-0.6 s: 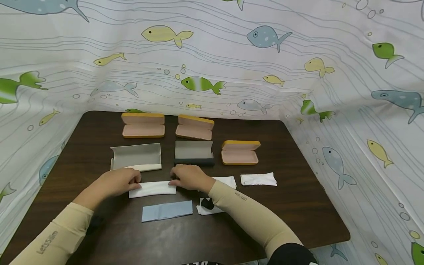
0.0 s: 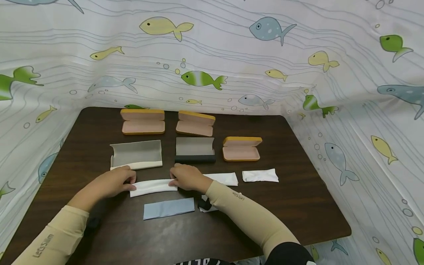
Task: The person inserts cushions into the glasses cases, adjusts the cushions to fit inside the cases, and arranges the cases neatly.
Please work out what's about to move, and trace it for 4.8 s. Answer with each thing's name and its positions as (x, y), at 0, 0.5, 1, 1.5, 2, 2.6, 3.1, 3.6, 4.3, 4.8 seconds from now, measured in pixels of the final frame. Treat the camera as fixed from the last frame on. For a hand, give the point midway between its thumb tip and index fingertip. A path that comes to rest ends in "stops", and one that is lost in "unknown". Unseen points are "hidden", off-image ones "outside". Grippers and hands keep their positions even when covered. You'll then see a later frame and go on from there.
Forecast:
long white folded cloth: (153, 187) (152, 184) (149, 184) (137, 168) (134, 162) stops
left hand: (129, 189) (127, 186) (127, 183) (114, 169) (110, 161) (112, 157) (115, 158) (114, 159) (104, 148) (114, 148)
right hand: (167, 185) (164, 184) (162, 181) (149, 164) (145, 156) (147, 154) (146, 156) (147, 156) (150, 147) (148, 144)

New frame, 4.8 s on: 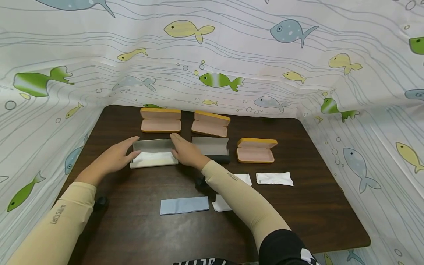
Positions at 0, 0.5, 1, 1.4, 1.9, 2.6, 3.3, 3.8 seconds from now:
left hand: (134, 144) (134, 153) (134, 163) (135, 173) (137, 171) (153, 163) (173, 172) (185, 178)
right hand: (166, 143) (166, 149) (166, 159) unknown

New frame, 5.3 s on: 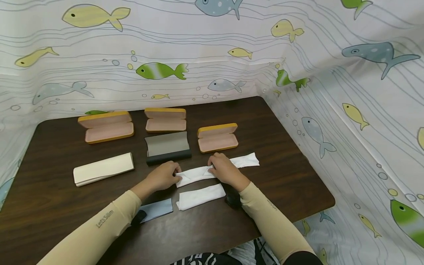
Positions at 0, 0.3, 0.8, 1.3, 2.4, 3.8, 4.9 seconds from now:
creased white folded cloth: (195, 175) (196, 176) (191, 176) (190, 176) (182, 180) (163, 182) (156, 166)
left hand: (176, 179) (176, 180) (173, 178) (174, 173) (168, 175) (152, 177) (146, 162)
right hand: (204, 170) (205, 171) (204, 170) (200, 168) (193, 169) (178, 170) (173, 157)

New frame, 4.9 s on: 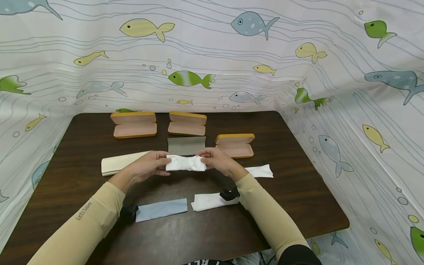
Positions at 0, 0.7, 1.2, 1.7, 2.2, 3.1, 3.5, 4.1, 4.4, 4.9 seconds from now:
creased white folded cloth: (185, 163) (184, 155) stops
left hand: (170, 161) (166, 152) (165, 150) (164, 150) (163, 149) (168, 150) (169, 150) (170, 160) (167, 151) (166, 144)
right hand: (194, 159) (193, 150) (192, 150) (191, 149) (192, 149) (193, 149) (194, 152) (193, 157) (194, 147) (195, 142)

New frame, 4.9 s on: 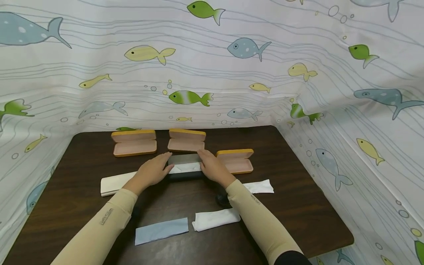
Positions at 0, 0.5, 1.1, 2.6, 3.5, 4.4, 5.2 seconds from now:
white folded cloth: (216, 219) (216, 219) (216, 219) (216, 222) (216, 213) (211, 204) (201, 199)
left hand: (167, 159) (167, 176) (167, 184) (198, 221) (195, 216) (195, 205) (184, 201)
right hand: (194, 157) (196, 172) (196, 177) (227, 217) (230, 215) (221, 205) (212, 197)

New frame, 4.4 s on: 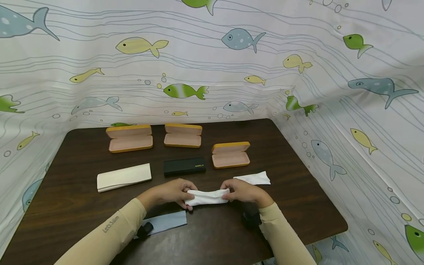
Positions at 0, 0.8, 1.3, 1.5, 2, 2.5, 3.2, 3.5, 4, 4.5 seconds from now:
white folded cloth: (208, 197) (198, 193) (199, 188) (202, 184) (213, 173) (222, 165) (228, 158) (229, 158) (232, 159) (233, 160)
left hand: (192, 199) (181, 195) (184, 188) (187, 184) (199, 173) (208, 164) (210, 157) (212, 155) (212, 155) (215, 161)
right hand: (218, 198) (209, 190) (210, 185) (212, 182) (223, 170) (233, 161) (237, 154) (238, 154) (241, 154) (244, 152)

